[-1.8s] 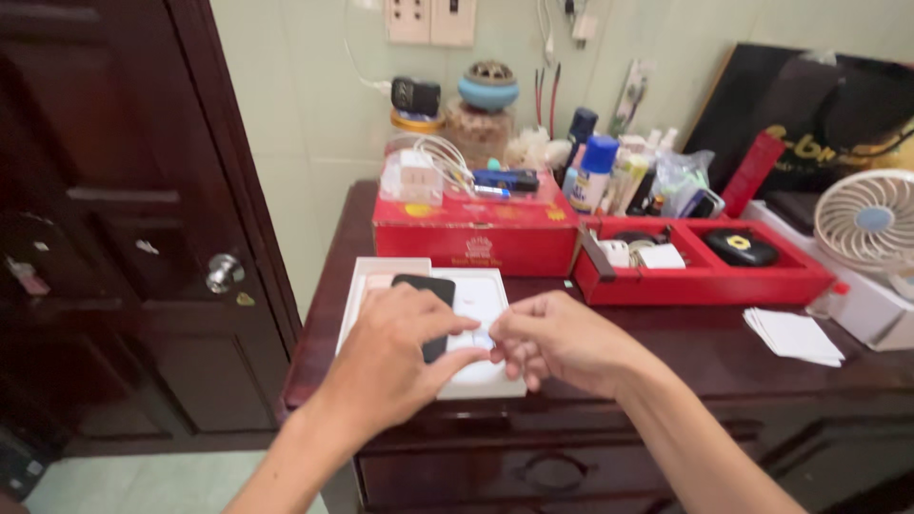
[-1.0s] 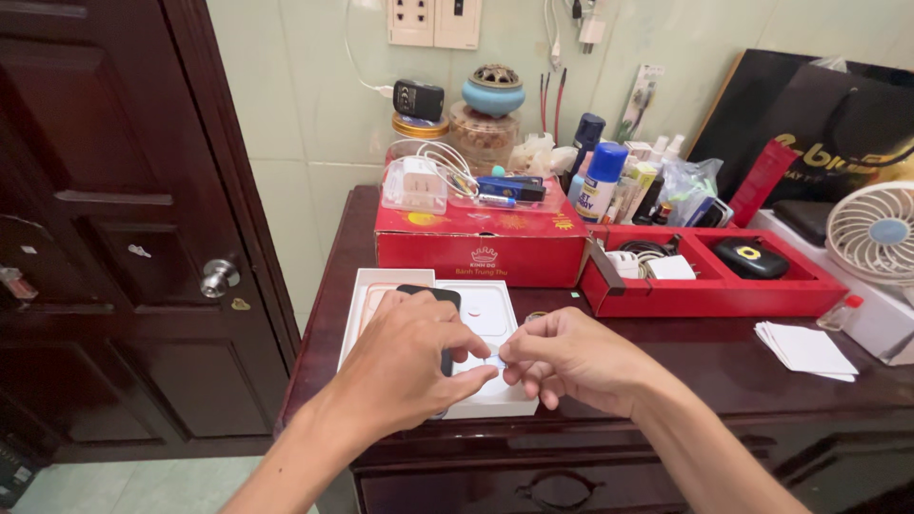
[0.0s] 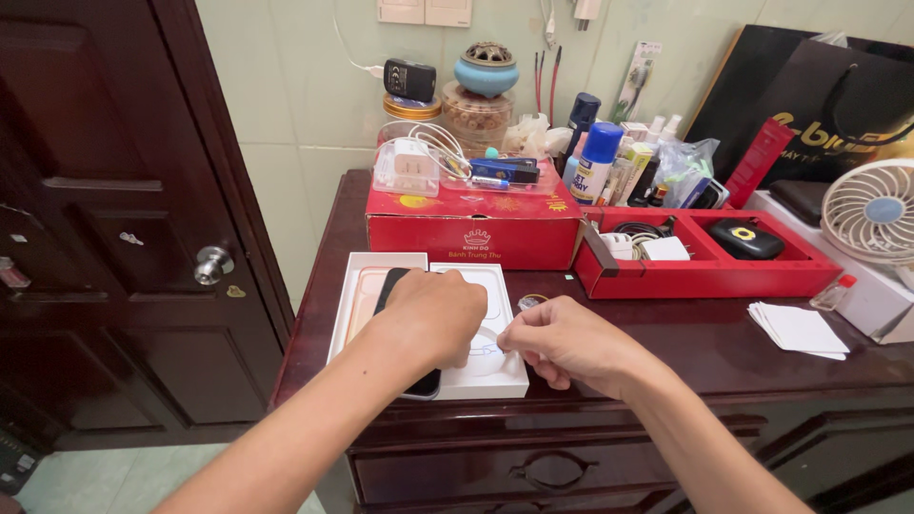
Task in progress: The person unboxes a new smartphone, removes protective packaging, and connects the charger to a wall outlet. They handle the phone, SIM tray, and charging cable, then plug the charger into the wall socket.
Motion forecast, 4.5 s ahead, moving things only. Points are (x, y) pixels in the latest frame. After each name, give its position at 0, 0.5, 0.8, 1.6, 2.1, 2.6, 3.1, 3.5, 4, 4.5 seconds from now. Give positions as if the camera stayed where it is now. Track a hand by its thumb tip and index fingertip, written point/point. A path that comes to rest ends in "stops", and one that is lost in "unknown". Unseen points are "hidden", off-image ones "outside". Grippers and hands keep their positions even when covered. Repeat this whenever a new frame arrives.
small SIM tray: (491, 347) (489, 352) (491, 351) (478, 313) (443, 309) (447, 313) (445, 313) (443, 316) (481, 316) (485, 312)
left hand: (445, 344)/(456, 326) (448, 335)/(457, 328) (451, 357)/(454, 342) (468, 324)/(462, 315) (433, 307)/(430, 307) (437, 312)/(435, 311) (434, 310)/(433, 308) (432, 315)/(431, 314) (477, 314)/(471, 316) (475, 303)/(472, 310)
right hand: (504, 339)/(512, 356) (501, 346)/(513, 361) (500, 345)/(509, 360) (487, 308)/(489, 327) (459, 356)/(462, 351) (472, 363)/(478, 360) (472, 366)/(481, 358) (470, 358)/(469, 350) (488, 303)/(489, 290) (492, 300)/(490, 285)

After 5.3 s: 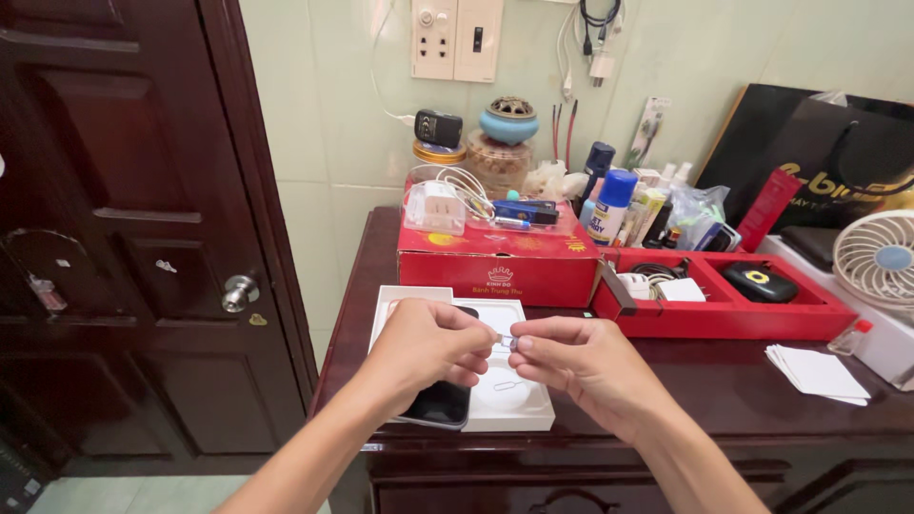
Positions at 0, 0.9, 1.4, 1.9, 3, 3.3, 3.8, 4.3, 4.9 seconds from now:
black-screen smartphone: (440, 385) (440, 385) (440, 385) (440, 385) (438, 364) (444, 359) (450, 332) (454, 323) (452, 316)
small SIM tray: (507, 341) (510, 350) (515, 354) (513, 357) (512, 371) (508, 366) (514, 366) (515, 360) (511, 351)
tiny SIM card: (501, 338) (508, 349) (513, 351) (512, 354) (512, 371) (508, 366) (514, 366) (515, 360) (511, 351)
left hand: (491, 332)/(489, 342) (493, 344)/(490, 358) (499, 345)/(499, 359) (503, 350)/(501, 364) (444, 349)/(414, 312) (436, 340)/(417, 322) (432, 311)/(416, 287) (432, 304)/(444, 305) (458, 281)/(478, 304)
right hand: (529, 338)/(513, 334) (529, 343)/(512, 342) (531, 343)/(514, 340) (528, 347)/(518, 345) (521, 362)/(515, 356) (520, 363)/(513, 358) (530, 358)/(516, 354) (532, 352)/(525, 335) (528, 341)/(522, 315)

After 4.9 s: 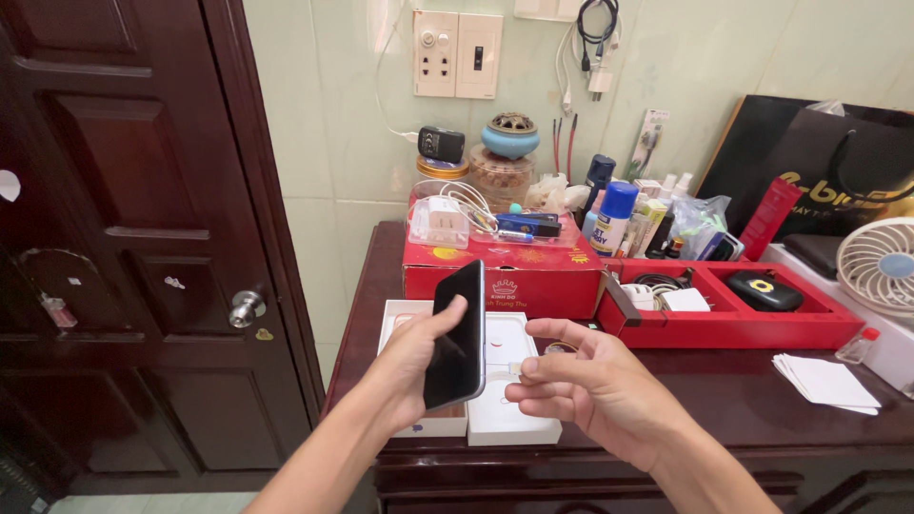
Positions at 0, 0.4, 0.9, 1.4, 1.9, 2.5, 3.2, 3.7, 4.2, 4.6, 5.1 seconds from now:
black-screen smartphone: (456, 336) (461, 340) (463, 341) (468, 343) (474, 344) (477, 348) (486, 355) (493, 358) (502, 358) (506, 358) (498, 346)
left hand: (461, 299)/(481, 322) (474, 311)/(473, 319) (478, 311)/(472, 317) (483, 313)/(474, 316) (487, 326)/(454, 301) (487, 328)/(458, 312) (497, 329)/(464, 317) (476, 310)/(470, 319) (469, 323)/(492, 308) (469, 331)/(494, 310) (477, 321)/(497, 310)
right hand: (532, 359)/(525, 332) (528, 359)/(527, 327) (523, 362)/(520, 332) (522, 360)/(524, 329) (522, 366)/(526, 330) (532, 372)/(512, 365) (536, 377)/(513, 373) (542, 381)/(523, 373) (549, 380)/(533, 369) (553, 379)/(536, 370) (538, 362)/(522, 353)

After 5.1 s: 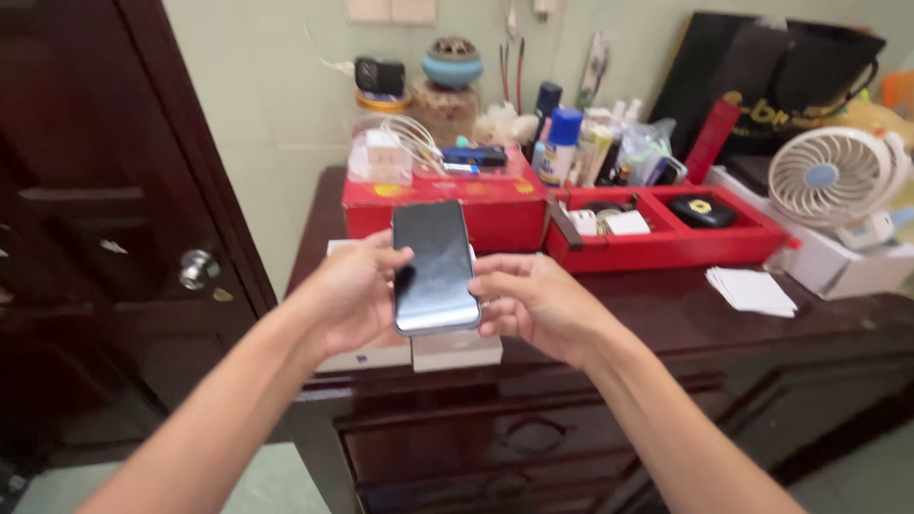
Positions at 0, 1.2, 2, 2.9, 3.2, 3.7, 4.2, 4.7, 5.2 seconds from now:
black-screen smartphone: (434, 267) (441, 271) (449, 267) (454, 248) (459, 261) (452, 273) (472, 252) (464, 267) (470, 262)
clear pinkish phone case: (347, 272) (347, 272) (347, 272) (363, 292) (366, 296) (362, 283) (387, 252) (421, 283) (430, 288)
left hand: (412, 244)/(434, 233) (353, 277)/(334, 268) (388, 305)/(373, 304) (356, 270)/(367, 260) (357, 249)/(362, 252) (345, 212)/(362, 203) (377, 178)/(383, 189) (411, 203)/(442, 211) (372, 192)/(446, 214)
right hand: (476, 281)/(463, 275) (482, 290)/(464, 281) (489, 287)/(465, 275) (497, 261)/(470, 253) (499, 273)/(471, 262) (496, 287)/(469, 274) (517, 273)/(480, 254) (508, 284)/(474, 265) (512, 287)/(475, 269)

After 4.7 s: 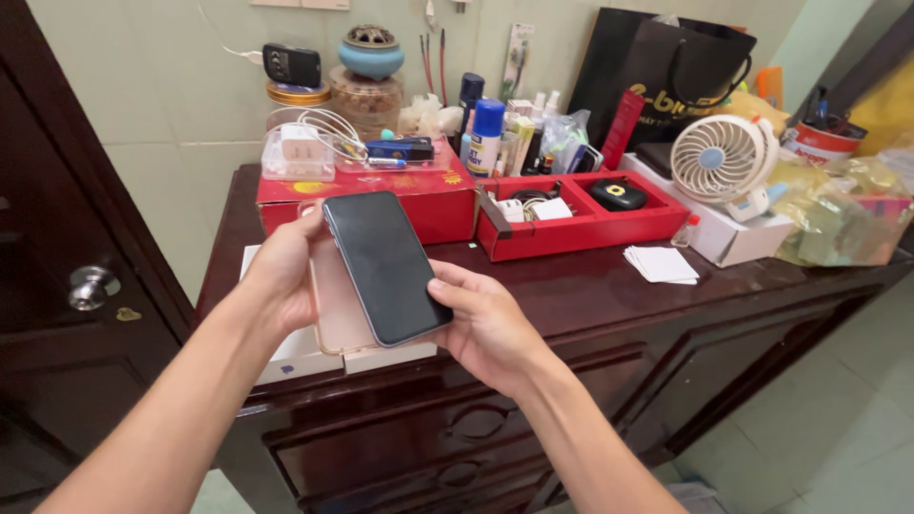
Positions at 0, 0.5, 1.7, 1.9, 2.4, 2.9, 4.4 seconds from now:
black-screen smartphone: (387, 266) (394, 261) (380, 280) (378, 278) (381, 281) (383, 291) (366, 284)
clear pinkish phone case: (340, 286) (346, 289) (362, 308) (377, 287) (386, 290) (386, 300) (369, 293)
left hand: (329, 204)/(363, 210) (281, 194)/(365, 213) (295, 214)/(384, 226) (295, 212)/(385, 222) (296, 217)/(372, 210) (295, 229)/(354, 223) (290, 219)/(368, 229)
right hand: (432, 279)/(398, 263) (438, 282)/(399, 268) (428, 291)/(402, 269) (423, 287)/(405, 265) (422, 283)/(410, 269) (421, 300)/(407, 271) (428, 307)/(416, 318)

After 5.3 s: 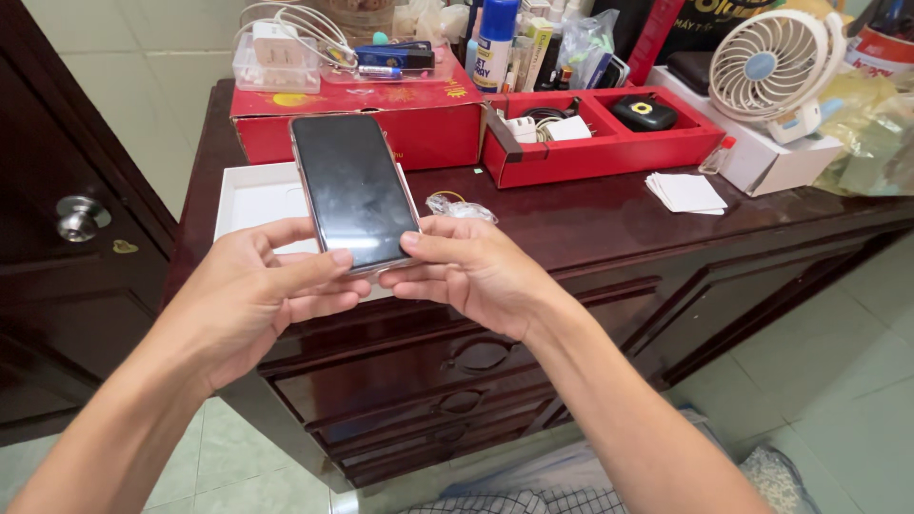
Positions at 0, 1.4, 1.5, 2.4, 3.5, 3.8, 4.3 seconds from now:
black-screen smartphone: (354, 193) (357, 222) (358, 225) (360, 238) (362, 210) (366, 209) (358, 202)
clear pinkish phone case: (354, 197) (357, 226) (358, 230) (360, 243) (362, 215) (366, 214) (359, 205)
left hand: (343, 254)/(353, 240) (304, 147)/(323, 159) (304, 150)/(324, 161) (315, 152)/(332, 169) (324, 214)/(345, 189) (329, 211)/(344, 190) (325, 196)/(348, 191)
right hand: (412, 235)/(397, 242) (391, 149)/(393, 186) (387, 137)/(390, 176) (389, 144)/(388, 182) (406, 214)/(379, 206) (405, 210)/(385, 205) (398, 202)/(375, 200)

